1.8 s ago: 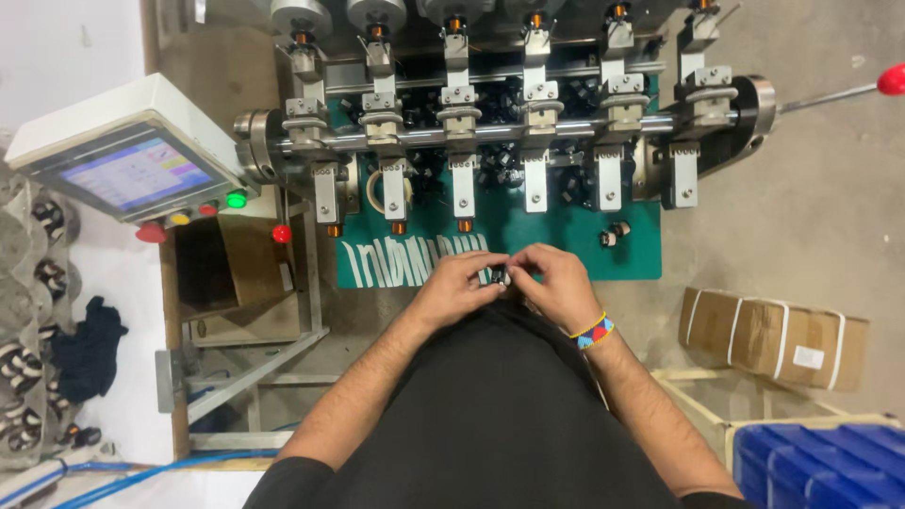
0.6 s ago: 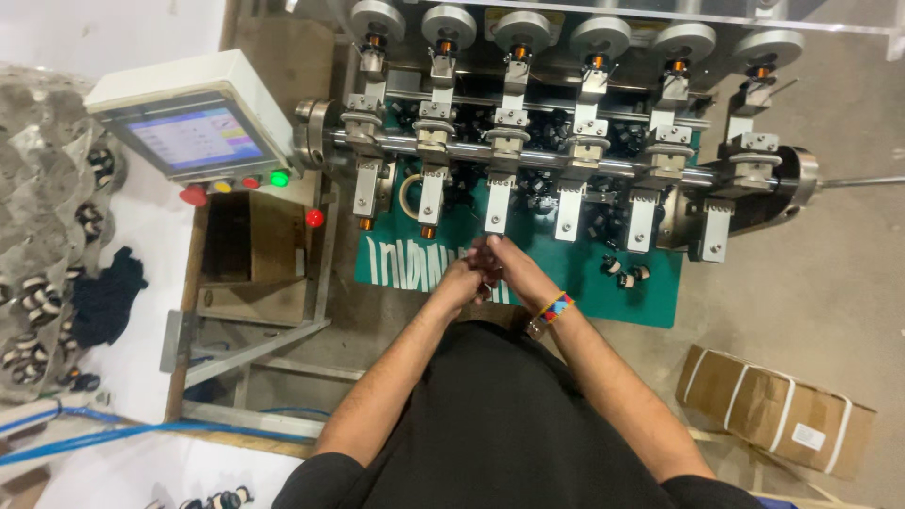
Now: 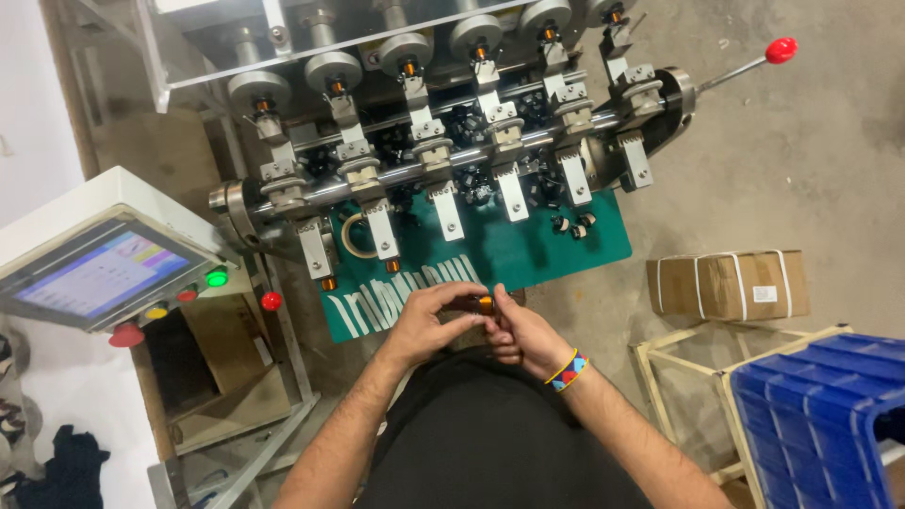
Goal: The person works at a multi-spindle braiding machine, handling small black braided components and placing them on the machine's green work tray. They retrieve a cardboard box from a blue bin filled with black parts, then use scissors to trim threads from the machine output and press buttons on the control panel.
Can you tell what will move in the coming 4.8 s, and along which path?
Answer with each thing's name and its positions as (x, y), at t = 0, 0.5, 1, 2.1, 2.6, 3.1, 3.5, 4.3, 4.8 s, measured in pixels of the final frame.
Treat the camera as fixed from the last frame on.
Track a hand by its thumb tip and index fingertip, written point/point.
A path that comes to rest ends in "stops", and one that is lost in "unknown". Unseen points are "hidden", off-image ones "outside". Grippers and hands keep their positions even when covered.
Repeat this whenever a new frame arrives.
copper-wound black bobbin: (484, 303) (491, 306) (470, 263) (460, 290) (470, 308) (505, 278) (544, 270) (551, 255) (547, 232)
white tape strip: (470, 269) (470, 269) (470, 269) (478, 309) (464, 310) (503, 269) (538, 273) hidden hidden
left hand: (476, 317)/(482, 289) (488, 313)/(489, 292) (468, 275)/(456, 261) (466, 304)/(465, 278) (455, 307)/(468, 300) (504, 295)/(496, 245) (541, 279)/(529, 263) (489, 261)/(485, 267) (359, 248)/(352, 243)
right hand: (502, 285)/(498, 328) (510, 294)/(510, 297) (501, 292)/(490, 282) (490, 331)/(486, 333) (481, 303)/(482, 296) (510, 272)/(504, 270) (558, 281)/(549, 262) (541, 256)/(542, 245) (494, 285)/(488, 273)

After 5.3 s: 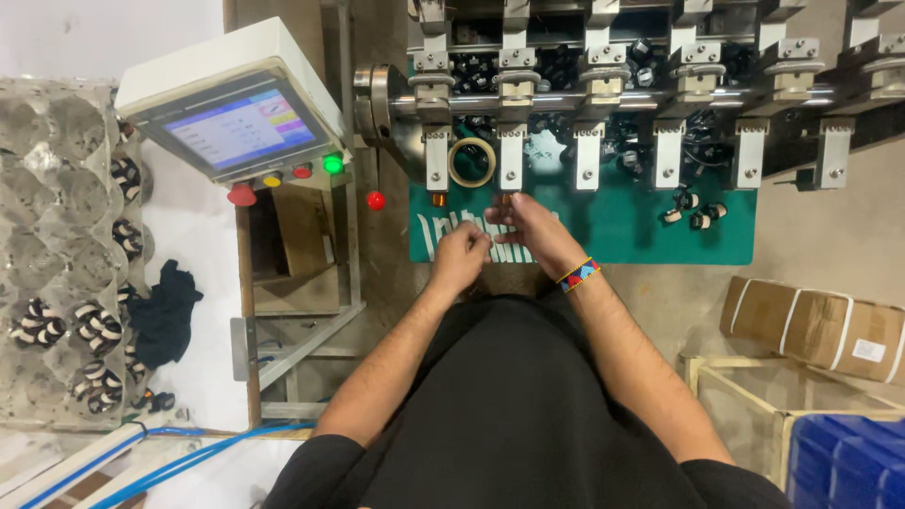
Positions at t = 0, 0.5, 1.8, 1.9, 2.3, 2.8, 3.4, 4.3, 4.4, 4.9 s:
copper-wound black bobbin: (508, 206) (533, 281) (562, 241) (547, 247) (521, 255) (562, 262) (562, 272) (652, 234) (651, 220) (660, 218)
white tape strip: (557, 232) (557, 232) (557, 232) (557, 232) (557, 232) (557, 288) (557, 274) hidden hidden hidden
left hand: (486, 236)/(483, 240) (518, 301)/(547, 269) (541, 252)/(539, 238) (531, 262)/(524, 244) (525, 268)/(513, 245) (554, 278)/(566, 248) (557, 282)/(567, 262) (511, 196)/(496, 201) (456, 173)/(429, 165) (411, 203)/(415, 205)
right hand: (516, 198)/(495, 202) (548, 266)/(545, 304) (581, 249)/(581, 228) (572, 232)/(573, 210) (552, 244)/(552, 241) (566, 287)/(580, 259) (588, 261)/(587, 249) (637, 238)/(642, 222) (641, 226)/(647, 210) (491, 235)/(482, 219)

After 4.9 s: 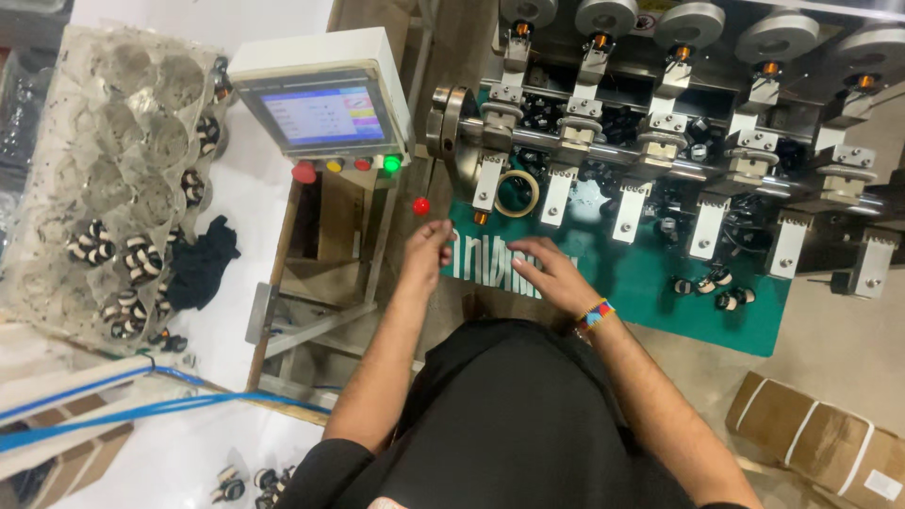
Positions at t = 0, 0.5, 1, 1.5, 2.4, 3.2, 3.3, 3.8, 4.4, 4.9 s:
copper-wound black bobbin: (481, 218) (505, 281) (600, 310) (670, 305) (548, 284) (589, 300) (582, 294) (623, 288) (702, 332) (706, 334)
white tape strip: (576, 279) (576, 279) (576, 279) (576, 279) (576, 279) (571, 332) (563, 320) (589, 307) (635, 325) (662, 328)
left hand: (450, 217)/(453, 221) (489, 293)/(495, 268) (571, 320)/(595, 297) (629, 314)/(631, 290) (531, 294)/(524, 270) (567, 314)/(588, 289) (565, 309)/(582, 284) (593, 298)/(602, 271) (634, 321)/(647, 315) (663, 340)/(671, 308)
right hand: (518, 265)/(512, 248) (526, 276)/(512, 306) (608, 294)/(584, 335) (674, 317)/(671, 315) (567, 256)/(568, 247) (580, 315)/(599, 287) (569, 336)/(578, 313) (590, 320)/(587, 331) (670, 320)/(671, 312) (677, 322)/(676, 316)

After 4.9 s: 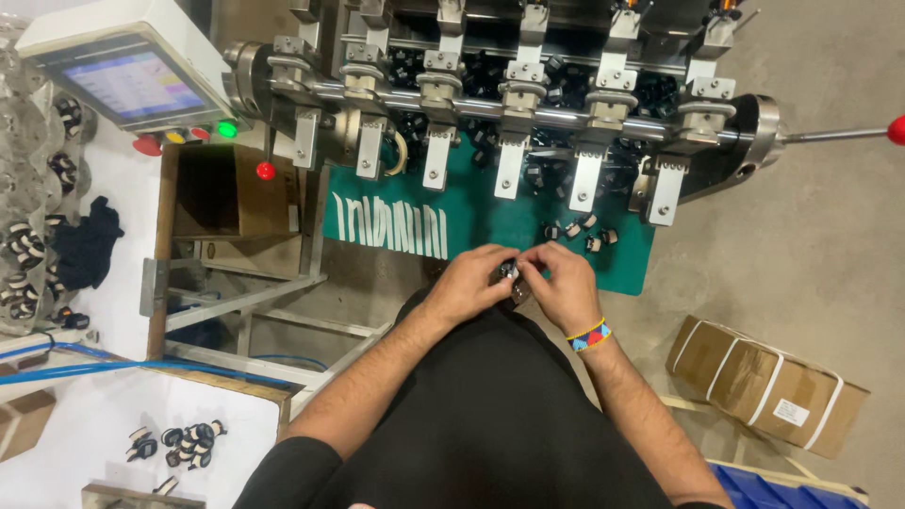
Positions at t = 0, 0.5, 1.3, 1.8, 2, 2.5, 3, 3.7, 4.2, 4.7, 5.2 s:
empty black bobbin: hidden hidden hidden hidden hidden hidden hidden (500, 239) (584, 270) (647, 233) (651, 237)
empty black bobbins: hidden hidden hidden (496, 183) (496, 182) (463, 255) (438, 233) (462, 250) (529, 276) (513, 279) (536, 259)
left hand: (510, 283)/(516, 250) (527, 261)/(523, 272) (507, 192)/(516, 161) (478, 154)/(503, 151) (505, 168)/(516, 164) (490, 227)/(498, 254) (450, 191)/(478, 211) (479, 222)/(494, 239) (563, 256)/(563, 273) (528, 266)/(529, 250) (554, 260)/(554, 239)
right hand: (522, 263)/(525, 258) (514, 283)/(527, 267) (526, 368)/(530, 371) (534, 373)/(533, 370) (533, 368)/(536, 366) (495, 237)/(498, 232) (515, 269)/(525, 264) (505, 250)/(522, 239) (570, 277)/(574, 267) (626, 235)/(620, 235) (567, 252)/(550, 255)

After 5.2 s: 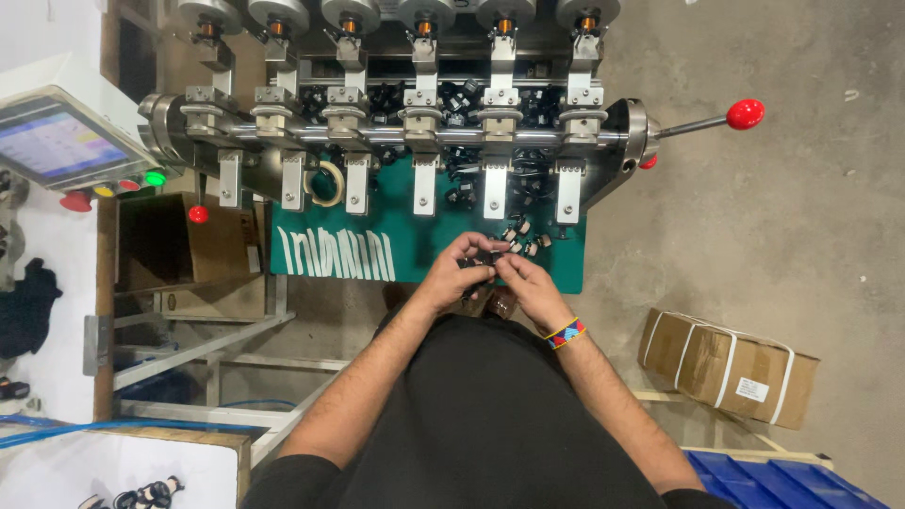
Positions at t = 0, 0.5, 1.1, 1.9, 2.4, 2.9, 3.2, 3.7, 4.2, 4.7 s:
empty black bobbin: (495, 259) (498, 227) stops
empty black bobbin: hidden hidden (410, 260) (429, 222) stops
empty black bobbin: hidden hidden hidden hidden hidden (361, 253) (366, 223) stops
empty black bobbin: hidden hidden hidden hidden hidden hidden hidden (301, 252) (294, 222) (296, 220)
empty black bobbins: (474, 269) (424, 290) (400, 283) (375, 280) (350, 270) (323, 260) (308, 291) (294, 256) (277, 255) (261, 254)
left hand: (490, 267)/(489, 248) (436, 259)/(438, 260) (431, 248)/(445, 265) (406, 266)/(415, 256) (393, 278)/(402, 247) (367, 260)/(373, 244) (343, 270)/(350, 271) (351, 265)/(349, 245) (327, 282)/(341, 276) (309, 266)/(302, 244)
right hand: (506, 259)/(493, 263) (508, 234)/(507, 231) (436, 270)/(444, 254) (464, 228)/(469, 229) (407, 263)/(407, 264) (405, 260)/(406, 254) (412, 229)/(414, 229) (365, 257)/(362, 262) (356, 228)/(355, 229) (335, 247)/(335, 249)

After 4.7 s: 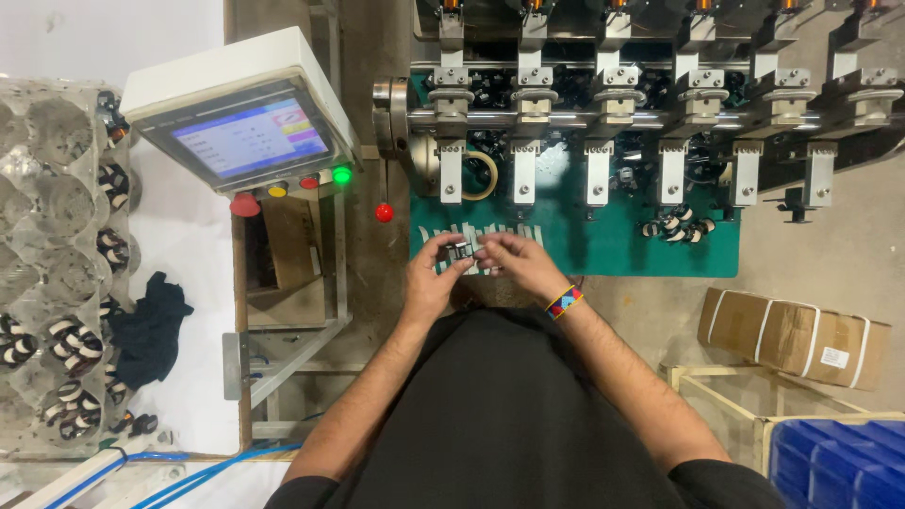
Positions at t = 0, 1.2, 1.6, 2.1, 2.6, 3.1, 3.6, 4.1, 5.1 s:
empty black bobbins: (461, 252) (453, 213) (453, 213) (453, 213) hidden hidden hidden hidden hidden
bunch of taped black bobbins: (679, 226) (679, 226) (675, 225) (644, 218) (662, 212) (659, 215) (652, 207) (648, 204) (462, 361)
left hand: (467, 262)/(458, 240) (447, 274)/(446, 281) (442, 296)/(430, 311) (481, 299)/(465, 315) (503, 286)/(488, 309) (510, 368)/(496, 383) (486, 447)/(485, 467) (458, 446)/(457, 459) (473, 465)/(472, 466)
right hand: (493, 241)/(483, 243) (544, 258)/(564, 235) (640, 226)/(689, 205) (621, 237)/(629, 211) (645, 238)/(644, 211) (648, 231)/(649, 210) (638, 221)/(640, 199) (633, 211)/(642, 190) (448, 365)/(432, 359)

